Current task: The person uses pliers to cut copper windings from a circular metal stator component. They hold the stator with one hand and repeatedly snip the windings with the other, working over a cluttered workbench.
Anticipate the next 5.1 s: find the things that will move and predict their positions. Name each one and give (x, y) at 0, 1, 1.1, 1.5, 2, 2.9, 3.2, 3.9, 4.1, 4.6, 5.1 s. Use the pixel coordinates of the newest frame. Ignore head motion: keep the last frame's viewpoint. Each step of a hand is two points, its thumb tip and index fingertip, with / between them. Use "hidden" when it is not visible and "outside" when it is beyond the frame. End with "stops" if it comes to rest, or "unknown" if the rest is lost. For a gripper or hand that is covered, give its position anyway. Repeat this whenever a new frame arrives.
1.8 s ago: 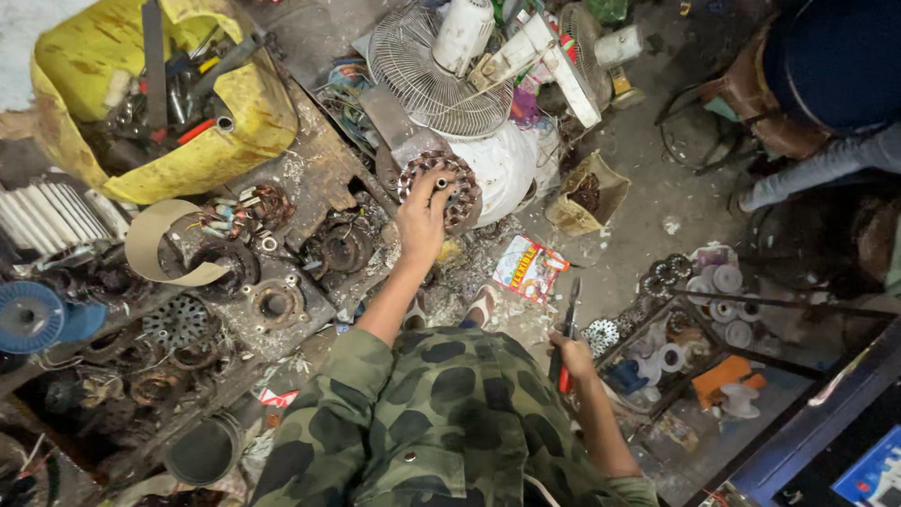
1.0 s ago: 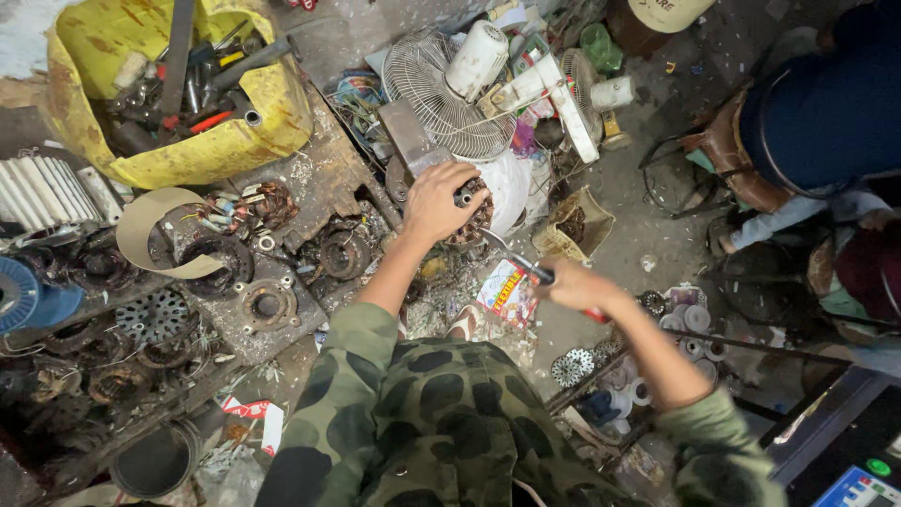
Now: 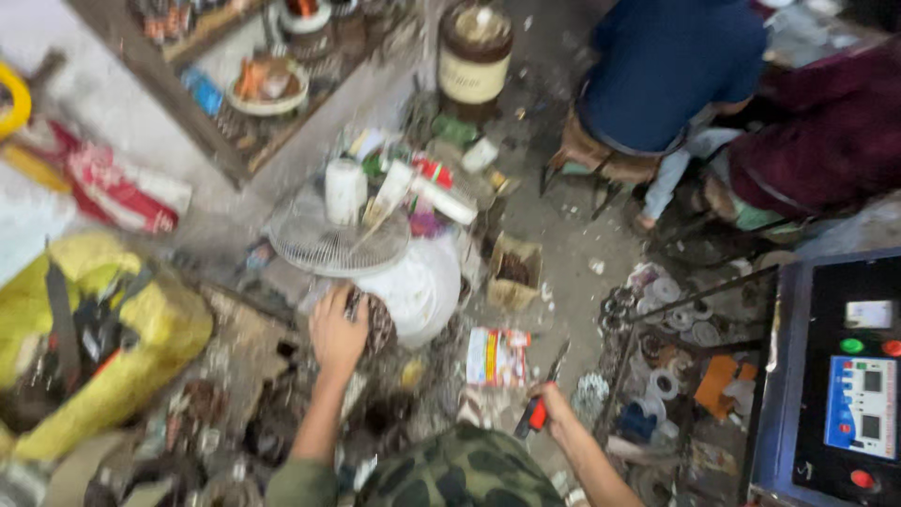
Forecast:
red and black handled cutting pliers: (542, 393) (445, 392) (443, 386) (449, 383) (458, 385) (445, 391) (442, 381) (455, 377) (508, 391) (525, 405) (540, 418)
round stator with copper windings: (359, 320) (360, 325) (363, 322) (365, 325) (363, 331) (364, 332) (366, 329) (369, 330) stops
left hand: (364, 299)/(347, 282) (362, 305)/(362, 292) (365, 305)/(363, 295) (367, 299)/(371, 286) (365, 315)/(366, 300) (365, 309)/(367, 296) (366, 308)/(368, 296) (370, 308)/(374, 294) stops
right hand: (527, 383)/(526, 382) (441, 398)/(430, 413) (435, 405)/(440, 406) (439, 397)/(447, 405) (453, 405)/(457, 408) (439, 413)/(448, 398) (435, 392)/(442, 365) (461, 400)/(455, 371) (489, 404)/(485, 394) (563, 477)/(565, 486) (521, 416)/(526, 407)

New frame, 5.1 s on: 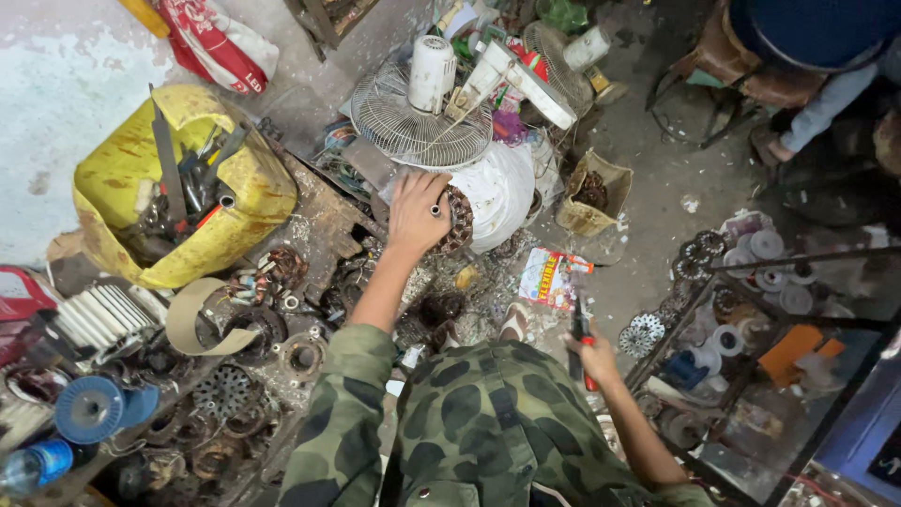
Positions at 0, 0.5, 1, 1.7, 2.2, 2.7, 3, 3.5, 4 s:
red and black handled cutting pliers: (580, 339) (509, 280) (527, 249) (522, 255) (524, 274) (521, 287) (526, 272) (516, 280) (523, 275)
left hand: (443, 198)/(448, 176) (443, 202)/(450, 184) (444, 199)/(450, 181) (446, 200)/(453, 182) (446, 211)/(456, 191) (447, 217)/(457, 196) (443, 212)/(450, 191) (443, 209)/(449, 192) (447, 219)/(451, 195)
right hand: (561, 333)/(567, 327) (510, 306)/(518, 287) (515, 254)/(540, 279) (519, 275)/(531, 283) (516, 288)/(536, 294) (518, 312)/(526, 282) (518, 289)/(536, 296) (513, 304)/(529, 285) (516, 287)/(534, 289)

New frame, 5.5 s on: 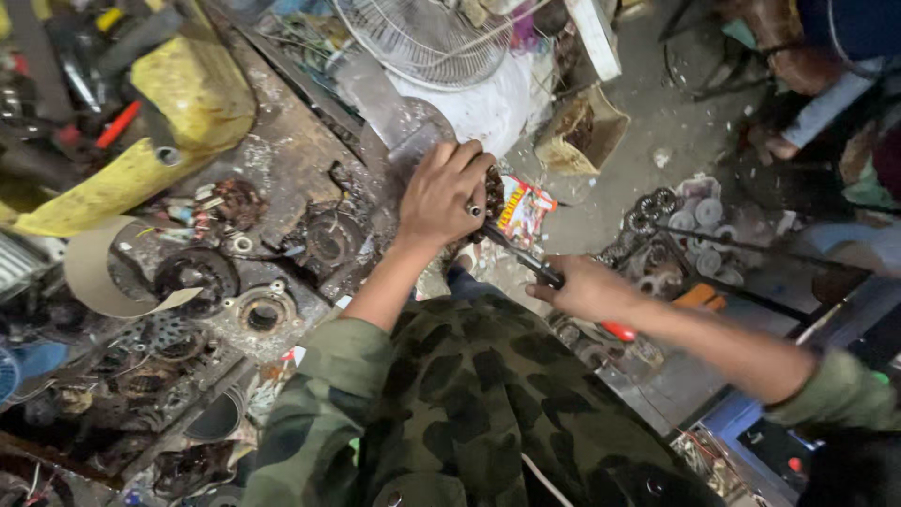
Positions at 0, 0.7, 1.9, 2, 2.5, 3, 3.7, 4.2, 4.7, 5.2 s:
red and black handled cutting pliers: (543, 273) (545, 257) (531, 252) (515, 258) (544, 246) (527, 275) (567, 306) (514, 309) (506, 290) (504, 276)
left hand: (479, 190)/(492, 160) (477, 180)/(485, 164) (479, 181)/(484, 169) (480, 180)/(486, 167) (479, 178)/(479, 168) (480, 172)/(485, 157) (469, 174)/(471, 144) (469, 177)/(476, 154) (470, 177)/(476, 154) (465, 185)/(476, 160)
right hand: (537, 288)/(553, 288) (540, 281)/(546, 276) (528, 271)/(550, 261) (515, 274)/(529, 258) (537, 270)/(549, 268) (504, 286)/(516, 263) (552, 321)/(548, 312) (505, 316)/(496, 324) (499, 305)/(492, 300) (497, 300)/(493, 294)

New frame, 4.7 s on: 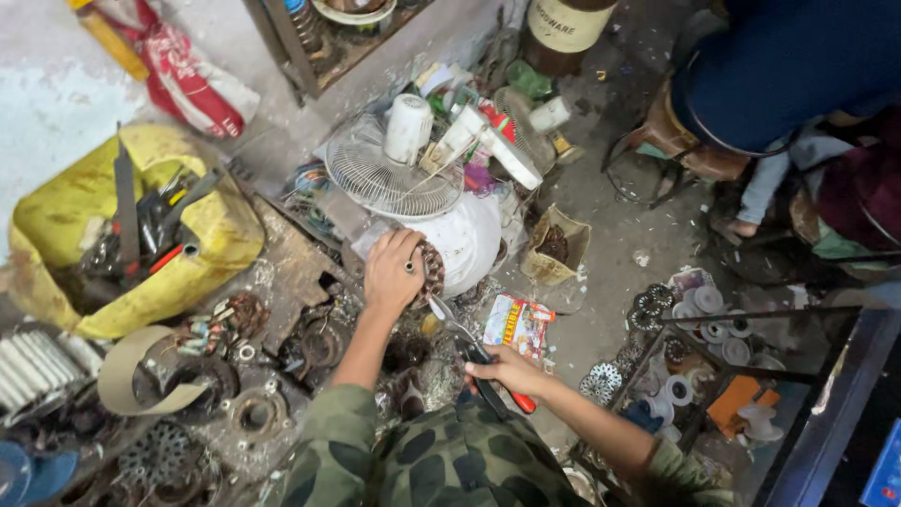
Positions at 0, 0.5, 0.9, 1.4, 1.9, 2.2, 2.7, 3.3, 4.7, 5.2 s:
red and black handled cutting pliers: (476, 353) (478, 348) (480, 346) (473, 340) (479, 344) (459, 329) (473, 340) (533, 397) (595, 369) (618, 347)
round stator with copper windings: (414, 270) (417, 276) (417, 274) (412, 270) (412, 270) (412, 270) (415, 265) (413, 261) (409, 252) (397, 258)
left hand: (418, 253)/(419, 236) (417, 262)/(422, 242) (416, 257)/(421, 239) (412, 257)/(419, 239) (414, 252)/(418, 236) (416, 251)/(421, 237) (419, 246)/(423, 233) (419, 237)/(425, 221) (405, 235)/(414, 213) (393, 240)/(399, 217)
right hand: (469, 366)/(467, 367) (474, 370)/(474, 368) (475, 365)/(486, 363) (466, 354)/(478, 347) (460, 358)/(464, 352) (449, 348)/(459, 322) (465, 359)/(466, 334) (508, 408)/(525, 384) (569, 362)/(573, 371) (591, 349)/(590, 355)

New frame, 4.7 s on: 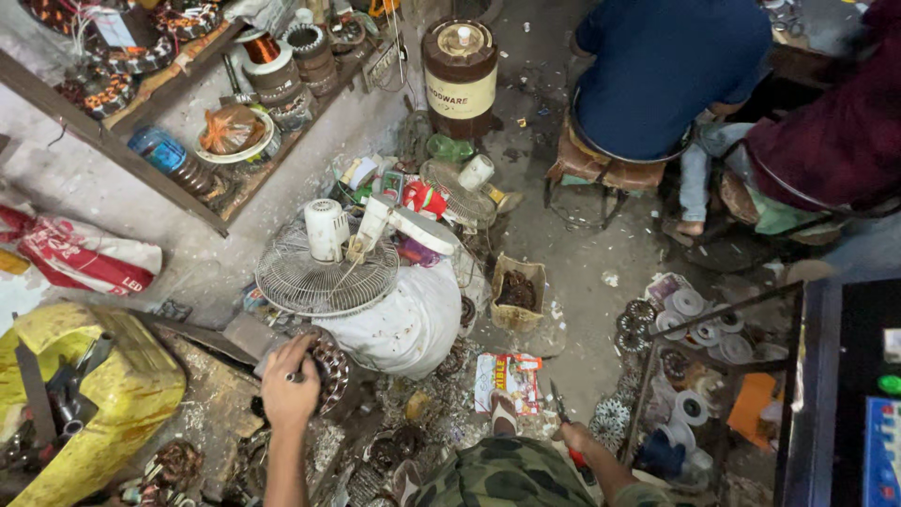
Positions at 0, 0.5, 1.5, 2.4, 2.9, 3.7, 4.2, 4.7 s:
red and black handled cutting pliers: (566, 425) (581, 392) (510, 393) (421, 415) (431, 401) (432, 409) stops
round stator with copper windings: (314, 375) (306, 384) (323, 386) (321, 400) (321, 394) (324, 391) (322, 404) (324, 399)
left hand: (305, 359)/(309, 334) (297, 367)/(298, 342) (317, 367)/(305, 349) (314, 377)/(305, 360) (317, 382)/(309, 367) (322, 388)/(313, 368) (320, 383)/(313, 368) (321, 376)/(316, 364)
right hand: (534, 427)/(547, 434) (552, 405)/(557, 410) (506, 418)/(504, 407) (410, 434)/(433, 432) (427, 428)/(451, 429) (439, 435)/(449, 413) (440, 429)/(452, 417) (430, 436)/(447, 436)

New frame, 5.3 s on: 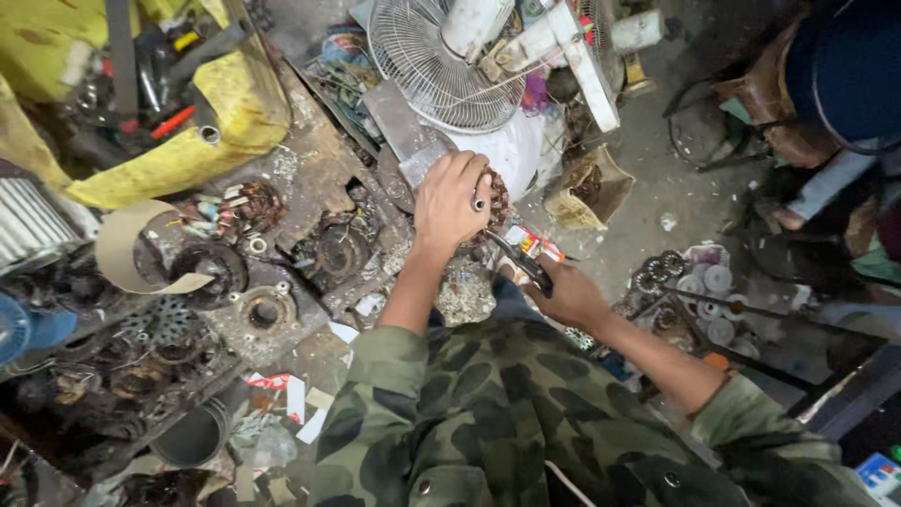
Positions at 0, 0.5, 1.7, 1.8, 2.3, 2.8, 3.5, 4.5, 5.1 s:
red and black handled cutting pliers: (528, 266) (555, 269) (533, 274) (519, 275) (587, 283) (543, 302) (518, 296) (503, 298) (508, 297)
round stator with copper windings: (474, 203) (470, 199) (467, 212) (463, 211) (464, 215) (452, 225) (455, 220) (453, 218) (457, 213)
left hand: (485, 181)/(483, 163) (488, 180)/(482, 163) (485, 184)/(474, 166) (484, 183)/(474, 165) (477, 187)/(469, 171) (455, 198)/(460, 175) (459, 192)/(460, 174) (460, 194)/(464, 176) (466, 189)/(470, 173)
right hand: (523, 289)/(536, 271) (529, 295)/(552, 301) (520, 288)/(535, 277) (511, 290)/(528, 267) (567, 295)/(567, 290) (544, 325)/(532, 313) (514, 318)/(498, 314) (496, 322)/(495, 310) (502, 318)/(493, 300)

